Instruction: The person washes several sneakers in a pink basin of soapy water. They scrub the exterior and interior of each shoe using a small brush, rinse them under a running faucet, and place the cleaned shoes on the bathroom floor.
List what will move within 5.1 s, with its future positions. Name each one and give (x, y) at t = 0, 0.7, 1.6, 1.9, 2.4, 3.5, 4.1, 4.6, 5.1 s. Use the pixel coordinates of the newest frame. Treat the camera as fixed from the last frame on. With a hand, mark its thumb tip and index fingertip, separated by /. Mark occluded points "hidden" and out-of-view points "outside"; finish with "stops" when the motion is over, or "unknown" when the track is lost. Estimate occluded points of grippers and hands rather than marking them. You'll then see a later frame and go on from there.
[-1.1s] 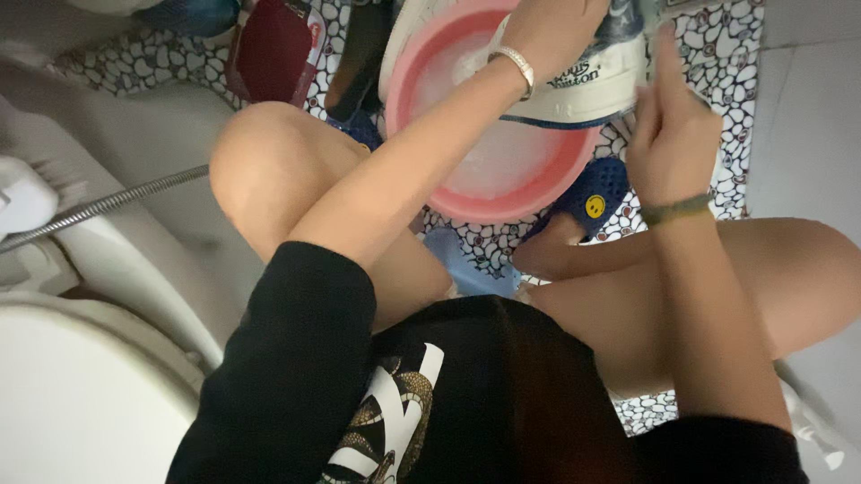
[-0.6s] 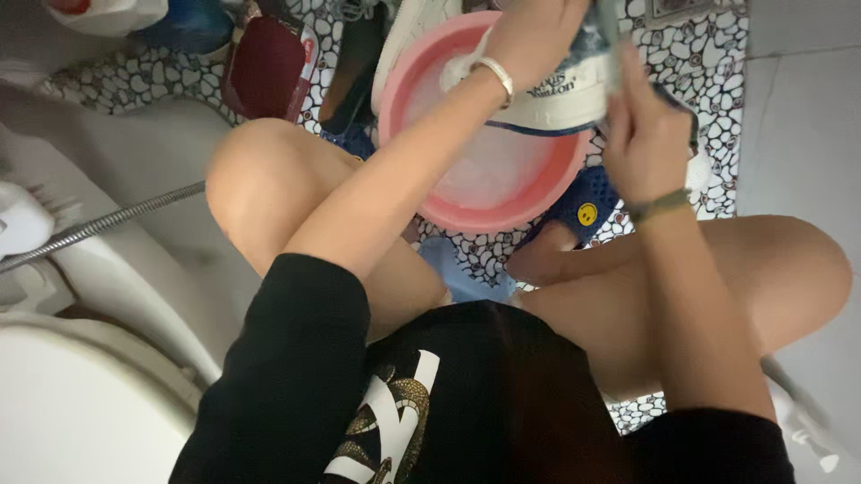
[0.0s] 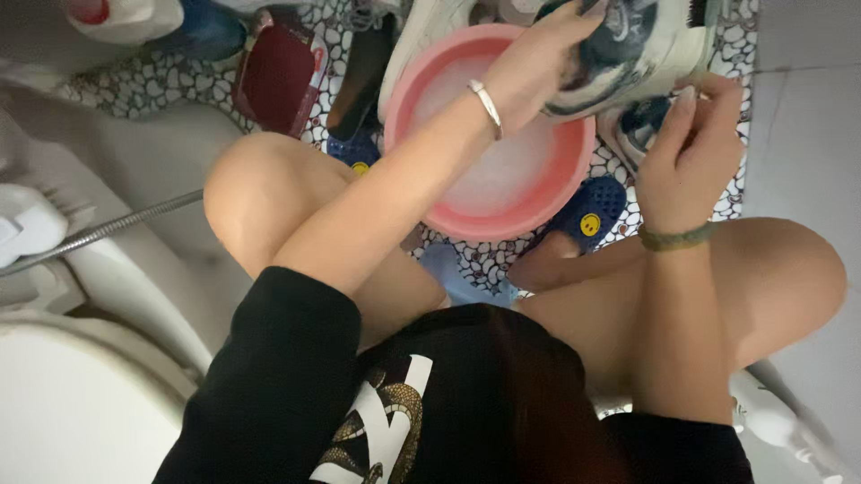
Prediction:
white and navy sneaker: (630, 51) (593, 48) (580, 53) (590, 48) (583, 47) (589, 41) (592, 43) (576, 49) (574, 50)
small green scrub brush: (704, 32) (604, 53) (598, 51) (580, 56) (588, 58) (576, 57) (581, 59) (593, 44) (596, 55)
left hand: (592, 9)/(613, 12) (569, 13)/(582, 28) (562, 9)/(582, 31) (563, 12)/(583, 43) (552, 11)/(566, 15) (565, 5)/(580, 35) (557, 2)/(578, 20) (544, 4)/(564, 17) (538, 3)/(556, 9)
right hand: (685, 103)/(690, 82) (597, 95)/(608, 87) (584, 82)/(583, 91) (585, 85)/(579, 92) (589, 90)/(587, 95) (586, 86)/(590, 76) (590, 87)/(585, 93) (578, 82)/(574, 95) (586, 89)/(585, 101)

